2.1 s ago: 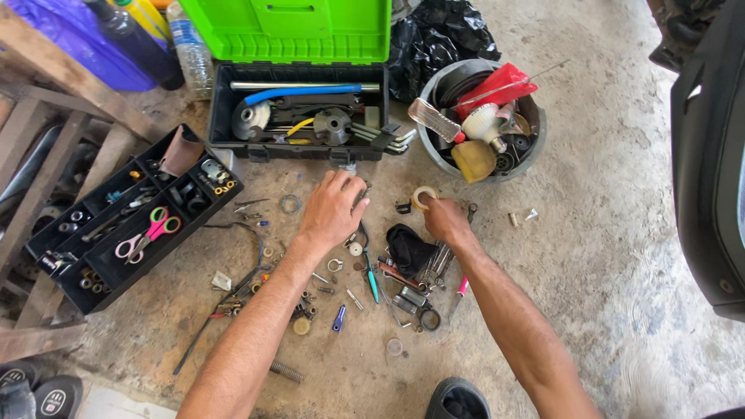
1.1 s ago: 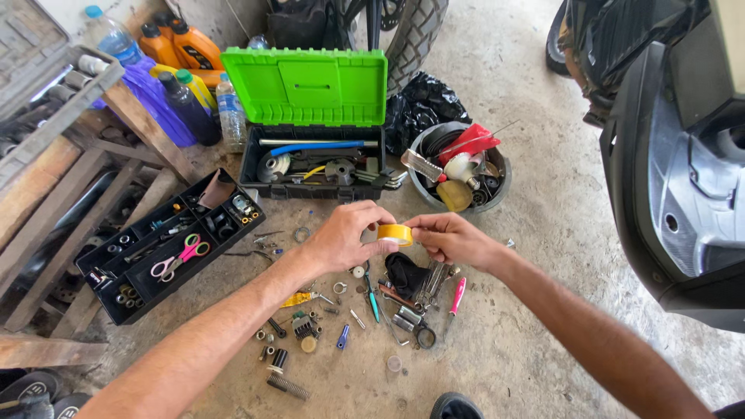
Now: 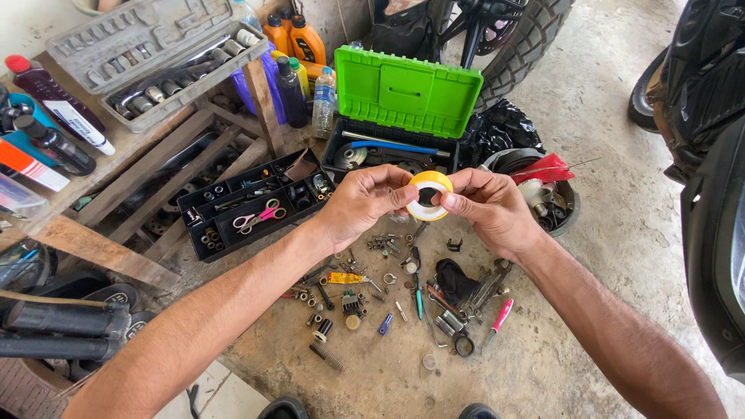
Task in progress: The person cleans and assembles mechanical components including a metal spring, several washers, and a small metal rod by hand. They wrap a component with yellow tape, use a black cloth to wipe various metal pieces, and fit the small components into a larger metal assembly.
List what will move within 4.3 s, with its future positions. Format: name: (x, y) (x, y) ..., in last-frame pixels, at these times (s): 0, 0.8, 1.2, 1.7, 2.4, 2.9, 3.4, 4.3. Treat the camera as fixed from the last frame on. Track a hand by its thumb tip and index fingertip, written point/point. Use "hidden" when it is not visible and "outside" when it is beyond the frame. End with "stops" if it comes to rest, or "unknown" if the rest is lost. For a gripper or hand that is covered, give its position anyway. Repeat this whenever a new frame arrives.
yellow tape roll: (430, 196) (410, 178) (399, 175) (398, 180) (394, 206) (397, 175) (409, 156) (403, 185)
black cloth: (455, 282) (455, 282) (455, 282) (451, 274) (417, 177) (410, 214) (431, 204) (418, 201)
left hand: (411, 193)/(419, 187) (409, 176)/(404, 167) (400, 171)/(398, 168) (398, 173)/(402, 171) (385, 182)/(397, 211) (383, 156)/(390, 168) (401, 138)/(403, 140) (398, 160)/(419, 182)
right hand: (448, 197)/(440, 189) (425, 204)/(430, 174) (451, 255)/(458, 248) (456, 277)/(455, 269) (410, 181)/(410, 153) (408, 202)/(403, 196) (442, 185)/(437, 187) (430, 216)/(413, 200)

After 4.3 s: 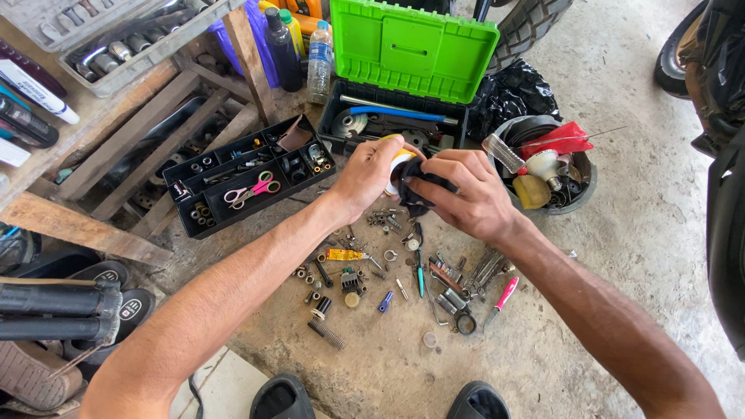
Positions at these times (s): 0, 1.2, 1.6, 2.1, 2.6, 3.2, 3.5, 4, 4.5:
yellow tape roll: (403, 166) (398, 144) (388, 152) (374, 179) (395, 205) (331, 228) (286, 209) (230, 193) (224, 190)
black cloth: (419, 186) (440, 143) (416, 169) (443, 245) (450, 257) stops
left hand: (398, 137)/(421, 162) (381, 110)/(397, 138) (374, 119)/(391, 148) (364, 147)/(375, 176) (395, 200)/(392, 208) (347, 238)/(333, 219) (302, 233)/(290, 203) (250, 211)/(226, 180) (233, 211)/(218, 188)
right hand: (433, 201)/(414, 184) (443, 141)/(448, 122) (414, 174)/(412, 144) (438, 245)/(439, 234) (426, 217)/(414, 224) (349, 234)/(345, 216) (311, 223)/(305, 203) (253, 213)/(247, 186) (242, 205)/(238, 179)

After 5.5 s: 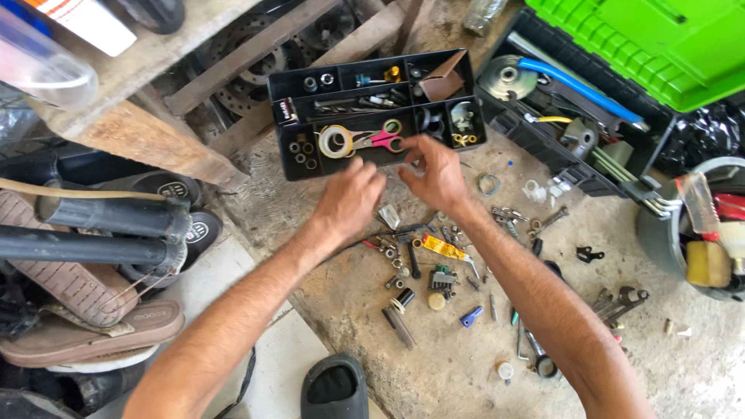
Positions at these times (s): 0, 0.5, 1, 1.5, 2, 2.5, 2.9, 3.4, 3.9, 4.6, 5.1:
small metal rod: (409, 228) (409, 228) (458, 221) (625, 282) (613, 254) (576, 241) (574, 245) (611, 245) (726, 304) outside outside
teal-handled spoon: (514, 312) (514, 312) (514, 312) (514, 312) (514, 312) (514, 312) (534, 297) (655, 278) outside outside outside
left hand: (372, 192)/(375, 184) (379, 219)/(383, 209) (448, 225)/(454, 209) (621, 303)/(626, 280) (608, 264)/(595, 252) (575, 228)/(580, 206) (571, 225)/(570, 211) (605, 235)/(596, 219) (686, 296)/(683, 280) outside outside
right hand: (400, 169)/(403, 142) (450, 213)/(453, 191) (498, 230)/(505, 208) (650, 280)/(622, 261) (589, 276)/(577, 266) (513, 285)/(524, 286) (512, 279)/(526, 287) (636, 252)/(622, 256) outside/(699, 297) outside outside/(706, 318)

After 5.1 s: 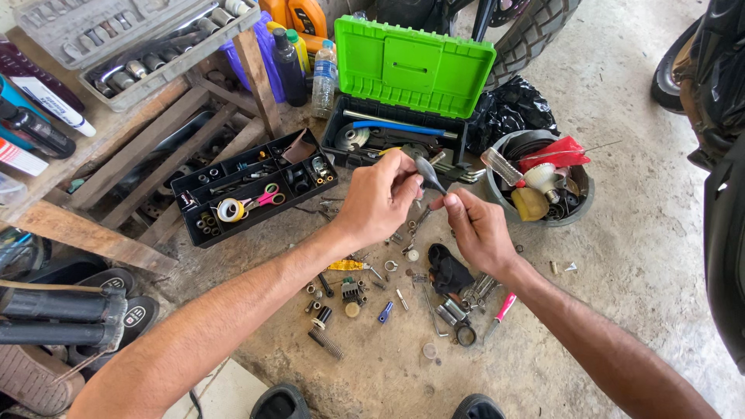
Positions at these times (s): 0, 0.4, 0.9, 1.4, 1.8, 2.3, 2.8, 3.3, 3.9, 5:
black cloth: (448, 270) (448, 270) (448, 270) (448, 270) (448, 270) (448, 270) (448, 270) (448, 270) (450, 274) (439, 212)
small metal rod: (413, 178) (416, 164) (414, 148) (417, 160) (416, 162) (412, 185) (396, 172) (400, 189) (402, 182) hidden
teal-handled spoon: (443, 193) (475, 186) (464, 187) (452, 167) (462, 183) (437, 187) (455, 211) (441, 226) (457, 244) (457, 244)
left hand: (420, 177)/(414, 174) (408, 179)/(411, 181) (401, 163)/(411, 172) (406, 166)/(416, 181) (399, 165)/(412, 187) (409, 175)/(417, 196) (383, 177)/(393, 189) (391, 191)/(397, 200) (389, 187)/(395, 197) (430, 190)/(429, 177)
right hand: (450, 198)/(438, 207) (480, 190)/(465, 205) (466, 189)/(463, 204) (457, 167)/(451, 181) (468, 185)/(463, 197) (440, 188)/(439, 199) (462, 220)/(464, 219) (447, 249)/(445, 239) (461, 274)/(454, 266) (447, 171)/(421, 186)

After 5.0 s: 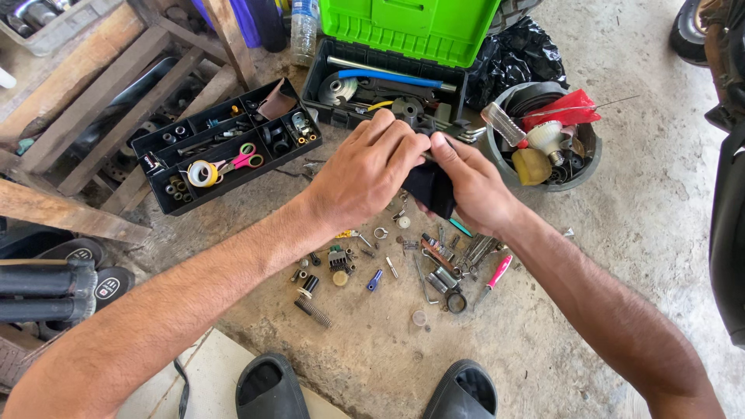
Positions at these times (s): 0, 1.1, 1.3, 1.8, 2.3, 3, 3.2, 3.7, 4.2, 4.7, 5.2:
black cloth: (430, 186) (451, 169) (465, 154) (452, 166) (436, 193) (461, 167) (452, 184) (433, 225) (436, 231) stops
small metal rod: hidden (432, 192) (431, 187) (426, 173) (424, 166) (426, 171) (400, 165) (385, 170) (353, 203) (269, 181) (234, 150)
left hand: (420, 160)/(418, 146) (417, 186)/(397, 213) (402, 181)/(390, 204) (417, 180)/(411, 167) (423, 173)/(409, 159) (411, 176)/(410, 193) (386, 167)/(388, 178) (377, 174)/(378, 179) (339, 211)/(335, 206) (257, 192)/(253, 182) (231, 158)/(225, 152)
right hand: (440, 137)/(410, 154) (465, 152)/(455, 149) (511, 113)/(456, 132) (491, 112)/(435, 130) (432, 166)/(423, 176) (467, 163)/(471, 149) (454, 170)/(455, 169) (434, 222)/(438, 203) (372, 197)/(365, 182) (289, 181)/(288, 175) (247, 148)/(246, 145)

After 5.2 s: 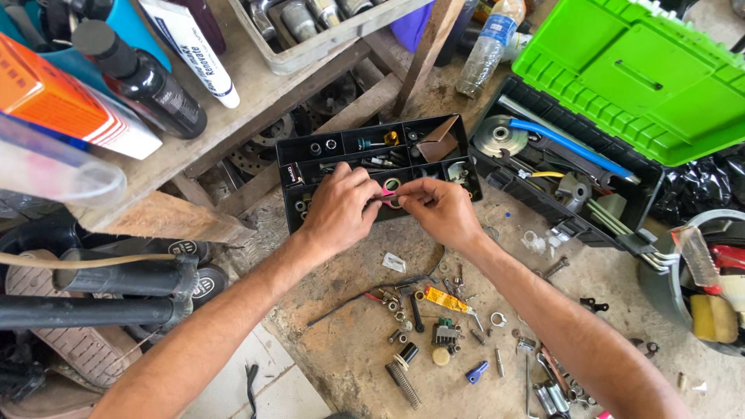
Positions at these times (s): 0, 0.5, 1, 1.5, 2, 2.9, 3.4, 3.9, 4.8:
finned metal block with green connector: (445, 334) (445, 334) (445, 334) (445, 334) (445, 334) (445, 334) (469, 297) (579, 325) outside
left hand: (380, 204)/(375, 195) (354, 164)/(356, 159) (368, 159)/(357, 160) (439, 201)/(430, 193) (481, 286)/(479, 272) (410, 331)/(446, 315) (473, 309)/(453, 281) (580, 348)/(587, 303) outside
right hand: (403, 199)/(400, 192) (425, 185)/(426, 173) (446, 189)/(448, 177) (499, 210)/(500, 196) (573, 263)/(574, 244) (521, 302)/(523, 281) (534, 309)/(536, 288) (595, 317)/(569, 306) (733, 386)/(709, 364)

